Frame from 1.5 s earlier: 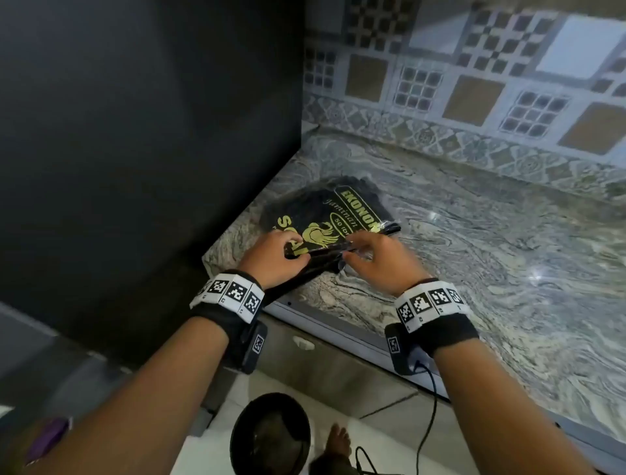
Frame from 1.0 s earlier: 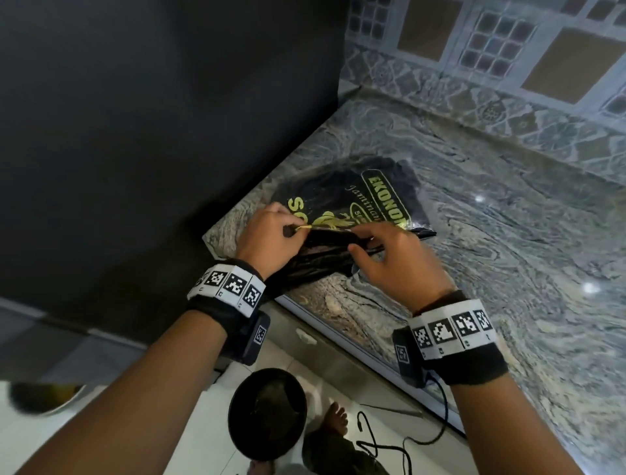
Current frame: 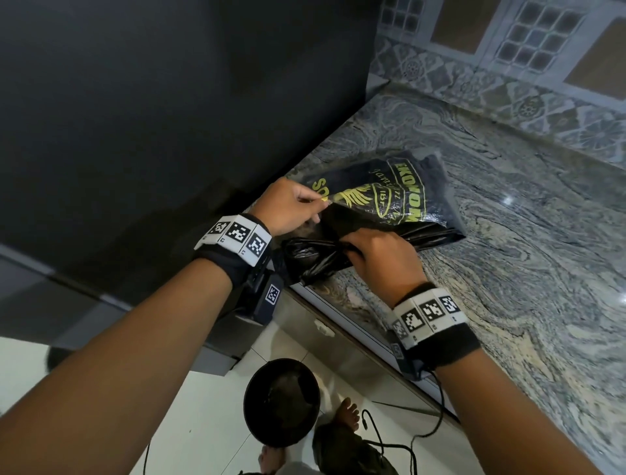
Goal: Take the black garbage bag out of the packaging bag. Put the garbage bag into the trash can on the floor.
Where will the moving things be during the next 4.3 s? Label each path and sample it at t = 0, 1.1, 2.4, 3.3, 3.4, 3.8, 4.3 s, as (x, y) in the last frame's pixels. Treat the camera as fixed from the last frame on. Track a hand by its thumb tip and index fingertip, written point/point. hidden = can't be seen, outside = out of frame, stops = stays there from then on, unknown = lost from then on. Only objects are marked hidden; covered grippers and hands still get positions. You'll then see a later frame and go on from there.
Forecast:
black garbage bag: (321, 256) (306, 294) outside outside outside outside (244, 438)
plastic packaging bag with yellow print: (379, 195) (383, 209) stops
left hand: (326, 202)/(327, 215) (221, 269)/(244, 306) outside outside outside outside outside/(194, 460)
right hand: (347, 250)/(339, 243) (335, 274)/(327, 258) (126, 428)/(137, 421) (200, 403)/(205, 386) (211, 401)/(213, 382) (244, 405)/(240, 400) (279, 379)/(274, 371)

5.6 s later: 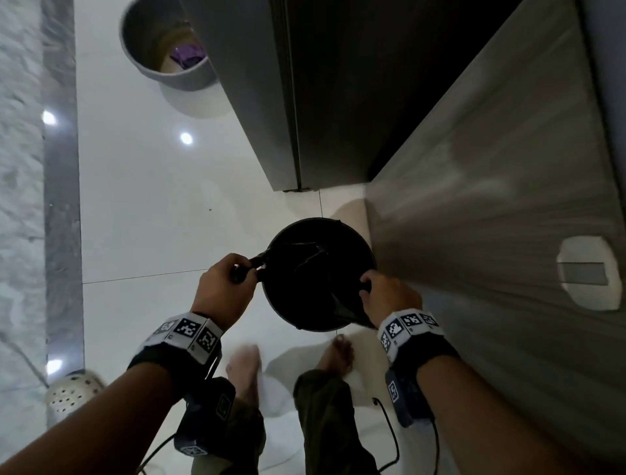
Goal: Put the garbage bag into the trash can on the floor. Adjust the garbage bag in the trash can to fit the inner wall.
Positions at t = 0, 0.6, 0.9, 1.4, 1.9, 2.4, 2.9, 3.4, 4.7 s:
black garbage bag: (315, 274) (315, 280) (313, 274) (313, 265) (313, 261) (313, 263) (311, 256) (316, 250) (315, 256)
left hand: (254, 270)/(255, 270) (252, 276)/(254, 275) (242, 273)/(248, 271) (237, 250)/(228, 242) (263, 247)/(253, 241) (266, 238)/(259, 242) (260, 231)/(263, 231) (283, 239)/(278, 218) (289, 230)/(287, 233)
right hand: (361, 289)/(361, 280) (328, 358)/(338, 325) (367, 314)/(358, 297) (378, 257)/(383, 262) (382, 267)/(368, 259) (358, 266)/(373, 254) (379, 243)/(368, 239) (379, 231)/(367, 222) (374, 241)/(360, 241)

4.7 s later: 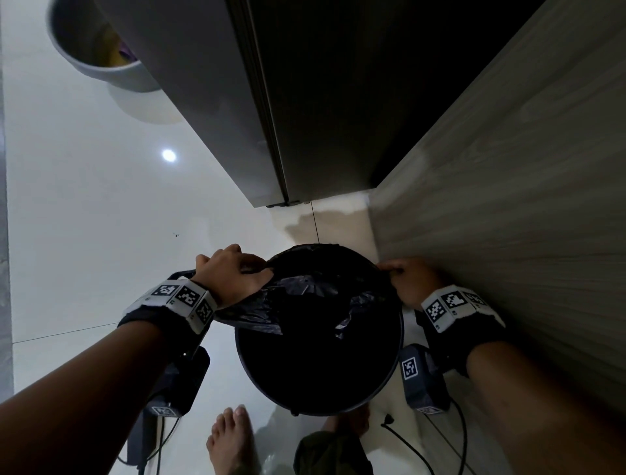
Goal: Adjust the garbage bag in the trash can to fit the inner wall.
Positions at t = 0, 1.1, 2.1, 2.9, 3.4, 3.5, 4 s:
black garbage bag: (313, 299) (317, 311) (319, 321) (319, 331) stops
left hand: (272, 267)/(272, 268) (250, 334)/(244, 297) (253, 380)/(248, 380) (231, 388)/(245, 396) (255, 405)/(252, 397) (257, 408)/(253, 391) (245, 417)/(252, 426)
right hand: (393, 271)/(373, 271) (396, 318)/(388, 297) (393, 387)/(394, 379) (379, 413)/(373, 407) (364, 406)/(365, 393) (364, 407)/(362, 393) (362, 422)/(360, 420)

